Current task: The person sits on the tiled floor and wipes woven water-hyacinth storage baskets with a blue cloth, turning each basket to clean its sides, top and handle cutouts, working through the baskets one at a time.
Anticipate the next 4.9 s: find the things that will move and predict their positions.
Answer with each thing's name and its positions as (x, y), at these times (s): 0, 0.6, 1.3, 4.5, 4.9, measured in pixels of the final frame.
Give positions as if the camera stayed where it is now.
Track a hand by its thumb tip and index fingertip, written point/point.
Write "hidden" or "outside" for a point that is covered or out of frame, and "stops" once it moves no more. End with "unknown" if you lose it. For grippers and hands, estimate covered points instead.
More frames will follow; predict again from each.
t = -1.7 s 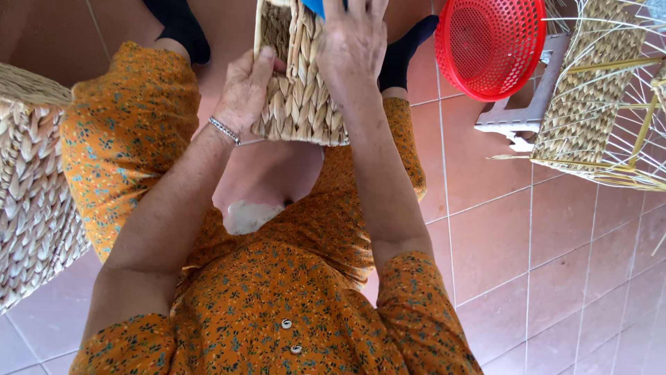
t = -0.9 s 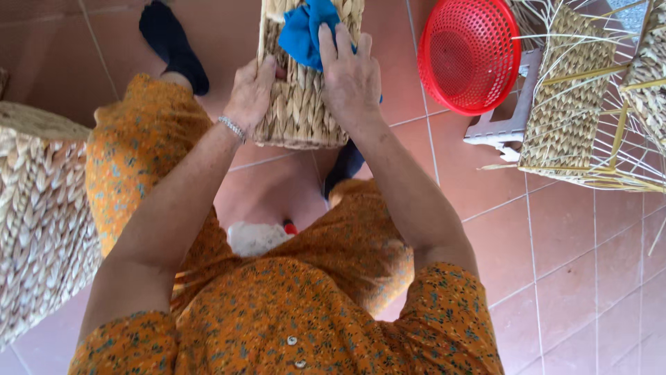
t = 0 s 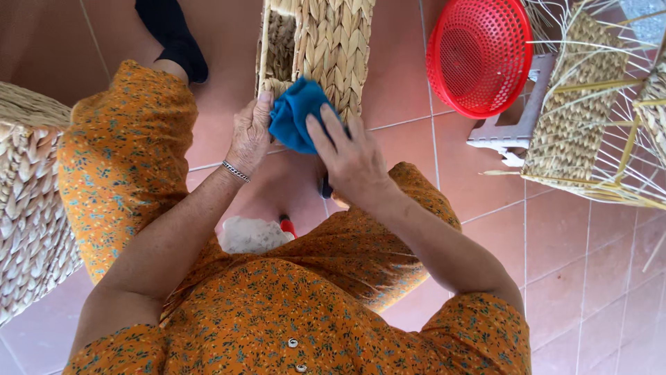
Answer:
woven water-hyacinth basket: (315, 54) (309, 78) (307, 80) (312, 72) (308, 79)
blue cloth: (300, 115) (324, 22) (334, 35) (327, 17) (310, 68)
left hand: (266, 95)/(277, 112) (277, 117)/(283, 117) (276, 118)/(279, 102) (271, 133)/(277, 129) (258, 84)/(262, 111)
right hand: (330, 145)/(314, 113) (342, 49)/(336, 9) (357, 61)/(350, 15) (338, 34)/outside (338, 118)/(325, 69)

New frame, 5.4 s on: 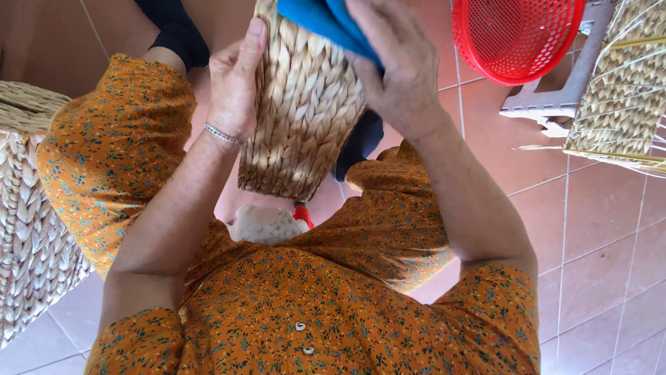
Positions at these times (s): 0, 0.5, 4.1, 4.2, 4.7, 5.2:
woven water-hyacinth basket: (302, 94) (300, 87) (286, 105) (288, 109) (292, 95) (290, 116)
blue cloth: (325, 21) hidden (301, 34) (288, 55) (272, 122) (305, 112)
left hand: (255, 28)/(276, 51) (255, 81)/(272, 90) (241, 134)/(253, 161) (241, 135)/(252, 161) (238, 140)/(262, 145) (264, 178)/(265, 180)

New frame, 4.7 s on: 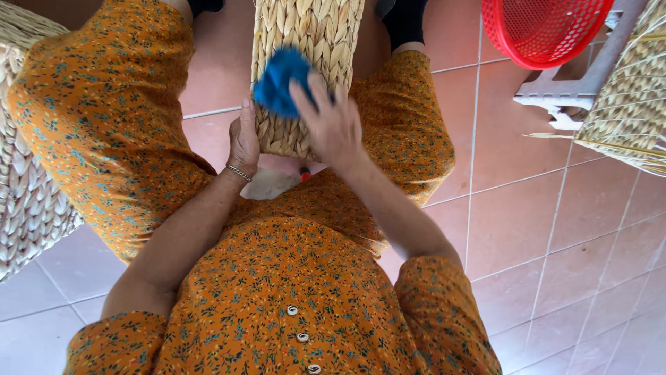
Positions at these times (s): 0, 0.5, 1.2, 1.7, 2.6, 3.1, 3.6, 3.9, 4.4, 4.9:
woven water-hyacinth basket: (304, 57) (301, 79) (343, 86) (330, 66) (346, 13) (331, 44) (350, 20) (326, 33) (330, 18) (318, 28)
blue cloth: (284, 82) (323, 72) (402, 52) (369, 45) (311, 32) outside (300, 94) outside (333, 90) (362, 8)
left hand: (244, 99)/(268, 108) (268, 142)/(268, 146) (338, 30)/(340, 41) (281, 69)/(297, 95) (262, 10)/(282, 43) (278, 56)/(290, 78) (265, 33)/(284, 65) (268, 35)/(281, 62) (265, 22)/(279, 49) (255, 24)/(275, 52)

